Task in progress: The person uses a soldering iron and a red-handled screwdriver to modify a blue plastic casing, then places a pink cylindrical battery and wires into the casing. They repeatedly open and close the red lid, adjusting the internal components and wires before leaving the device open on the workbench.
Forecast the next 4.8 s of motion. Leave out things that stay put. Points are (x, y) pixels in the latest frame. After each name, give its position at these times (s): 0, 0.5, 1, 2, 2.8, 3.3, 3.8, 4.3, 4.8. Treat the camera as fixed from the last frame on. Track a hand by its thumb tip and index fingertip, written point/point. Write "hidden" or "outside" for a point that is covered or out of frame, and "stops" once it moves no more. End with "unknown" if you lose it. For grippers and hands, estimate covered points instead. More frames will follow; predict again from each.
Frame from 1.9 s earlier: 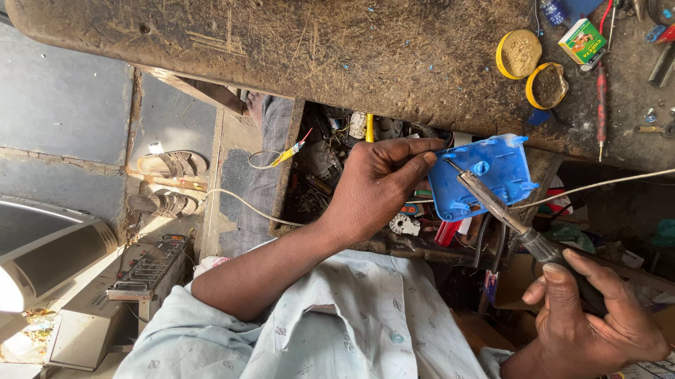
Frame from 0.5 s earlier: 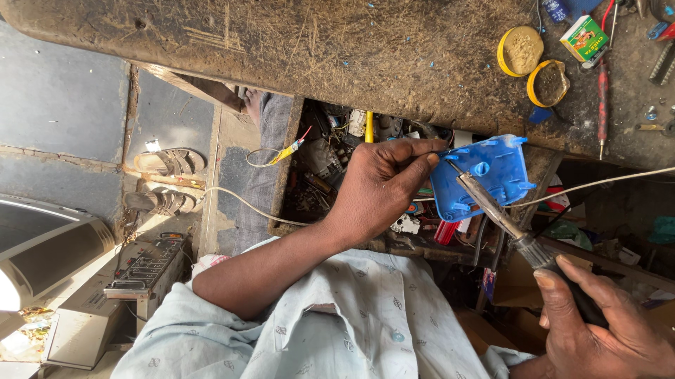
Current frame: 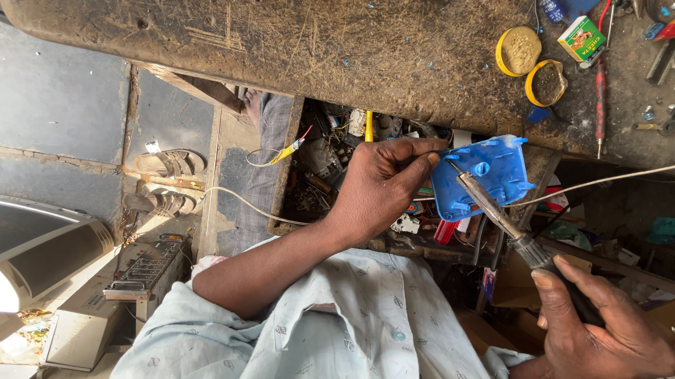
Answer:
blue plastic casing cover: (480, 177) (482, 179) (483, 177) (487, 192) (471, 219) (459, 210) (407, 193) (374, 184) (389, 183)
soldering iron with black handle: (523, 242) (521, 243) (520, 243) (586, 310) (625, 219) (674, 232) outside outside outside
left hand: (434, 157)/(447, 148) (434, 159)/(447, 150) (437, 156)/(448, 147) (434, 162)/(449, 157) (446, 192)/(455, 174) (434, 183)/(442, 161) (385, 166)/(388, 150) (350, 162)/(352, 149) (365, 159)/(371, 149)
right hand: (544, 288)/(560, 259) (545, 266)/(567, 259) (542, 271)/(561, 260) (655, 326)/(636, 315) (516, 227)/(550, 242) (630, 253)/(613, 250) outside outside outside

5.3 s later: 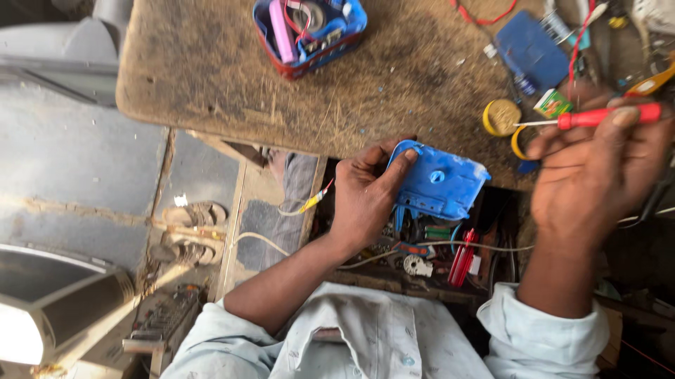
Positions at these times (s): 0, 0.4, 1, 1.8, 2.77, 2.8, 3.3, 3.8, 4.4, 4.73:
blue plastic casing cover: (438, 181) (450, 150) (444, 143) stops
red-handled screwdriver: (591, 118) (535, 110) (501, 105) (498, 109) (500, 109) (500, 109) (500, 111) (498, 109) (498, 113) (504, 116)
left hand: (412, 155)/(417, 146) (424, 121)/(428, 113) (427, 124)/(427, 111) (429, 125)/(429, 111) stops
right hand: (619, 118)/(611, 116) (495, 113)/(530, 105) (471, 126)/(516, 120) (467, 128)/(510, 124) (468, 131)/(514, 128) (468, 131)/(514, 128) (463, 131)/(499, 135) (461, 133)/(507, 127) (459, 135)/(505, 132) (464, 138)/(505, 137)

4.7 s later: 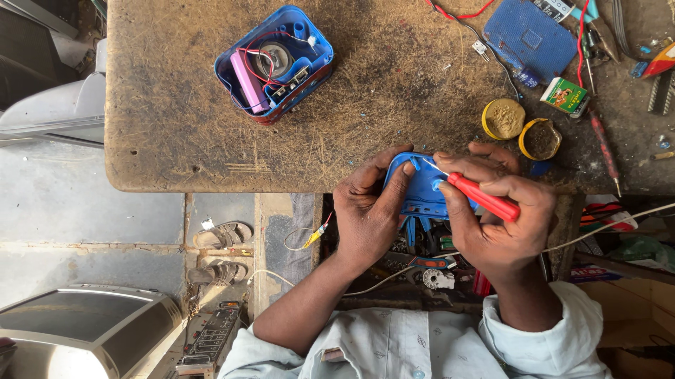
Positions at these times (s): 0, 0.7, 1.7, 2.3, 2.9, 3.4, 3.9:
blue plastic casing cover: (427, 186) (442, 182) (435, 174) (430, 183) (452, 192) (452, 197) (450, 198)
soldering iron with black handle: hidden hidden outside outside (605, 256) (567, 231) (560, 229)
red-handled screwdriver: (470, 189) (526, 144) (508, 146) stops
left hand: (408, 169)/(409, 151) (406, 165)/(405, 149) (396, 165)/(393, 149) (393, 175)/(391, 156) (422, 181)/(419, 160) (427, 185)/(428, 162) (429, 184)/(430, 164)
right hand: (445, 182)/(487, 186) (523, 163)/(536, 146) (665, 198)/outside outside (659, 291)/outside (606, 263)/(631, 257) (595, 260)/(620, 255)

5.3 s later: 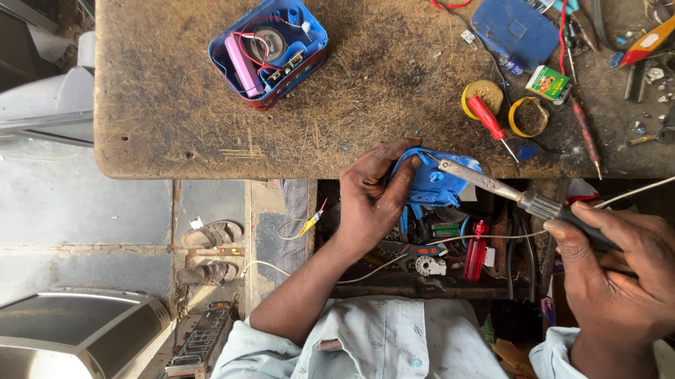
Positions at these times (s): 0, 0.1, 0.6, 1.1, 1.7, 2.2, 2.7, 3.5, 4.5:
blue plastic casing cover: (435, 177) (435, 177) (428, 177) (425, 186) (412, 186) (412, 187) (424, 190) (452, 205) (447, 229)
soldering iron with black handle: (534, 203) (532, 203) (647, 200) outside outside outside outside outside outside
left hand: (414, 161)/(417, 142) (414, 160)/(416, 141) (409, 154)/(407, 128) (409, 154)/(413, 134) (404, 157)/(403, 139) (402, 160)/(401, 140) (404, 166)/(405, 142) (430, 184)/(431, 160) (428, 190)/(436, 174)
right hand: (563, 223)/(585, 209) (563, 223)/(584, 211) (671, 289)/(651, 290) outside/(673, 298) outside outside outside (479, 205)/(490, 175) (470, 251)/(494, 212)

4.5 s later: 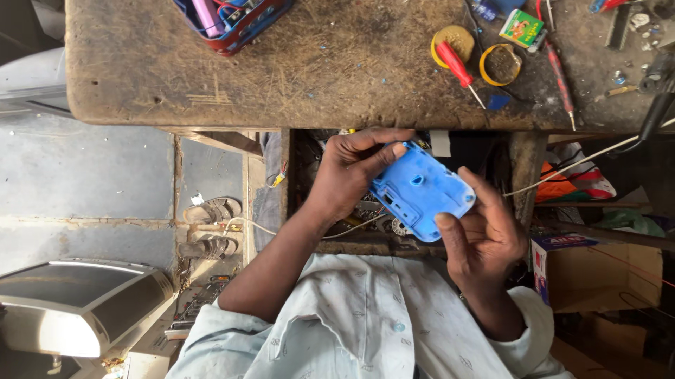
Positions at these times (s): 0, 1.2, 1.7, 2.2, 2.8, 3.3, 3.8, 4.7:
blue plastic casing cover: (421, 191) (422, 218) (421, 218) (420, 217) (422, 215) (416, 217) stops
left hand: (403, 151)/(412, 135) (414, 176)/(424, 165) (413, 176)/(422, 164) (412, 173)/(420, 161) (411, 174)/(424, 160) (410, 174)/(418, 165) (410, 174)/(420, 164) (406, 171)/(414, 161)
right hand: (442, 212)/(469, 171) (445, 256)/(463, 205) (447, 256)/(466, 203) (447, 255)/(463, 202) (452, 252)/(467, 202) (439, 253)/(458, 204) (429, 244)/(454, 197) (442, 248)/(458, 196)

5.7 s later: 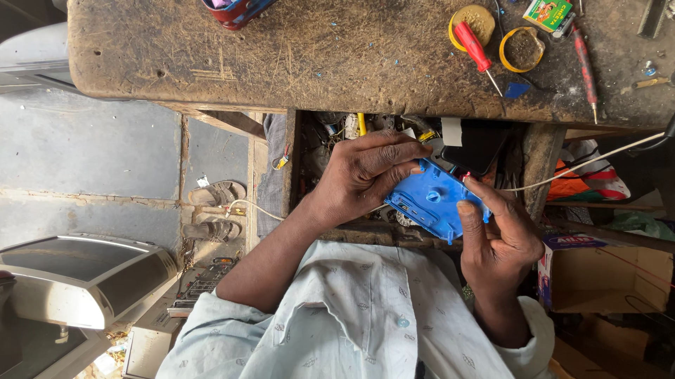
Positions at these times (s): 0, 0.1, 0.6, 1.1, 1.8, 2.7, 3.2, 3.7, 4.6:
blue plastic casing cover: (437, 200) (437, 200) (436, 202) (436, 201) (436, 199) (419, 199) (420, 198) (418, 195) (413, 199)
left hand: (415, 172)/(426, 149) (415, 172)/(426, 149) (416, 171)/(425, 150) (416, 172)/(426, 151) (419, 168)/(429, 144) (416, 163)/(423, 149) (418, 163)/(427, 153) (417, 150)/(420, 161) (416, 157)/(412, 162)
right hand: (462, 201)/(473, 181) (462, 200)/(474, 181) (461, 198)/(472, 181) (462, 199)/(473, 181) (467, 199)/(477, 178) (442, 223)/(457, 182) (443, 218)/(458, 183) (438, 213)/(452, 185) (434, 214)/(448, 186)

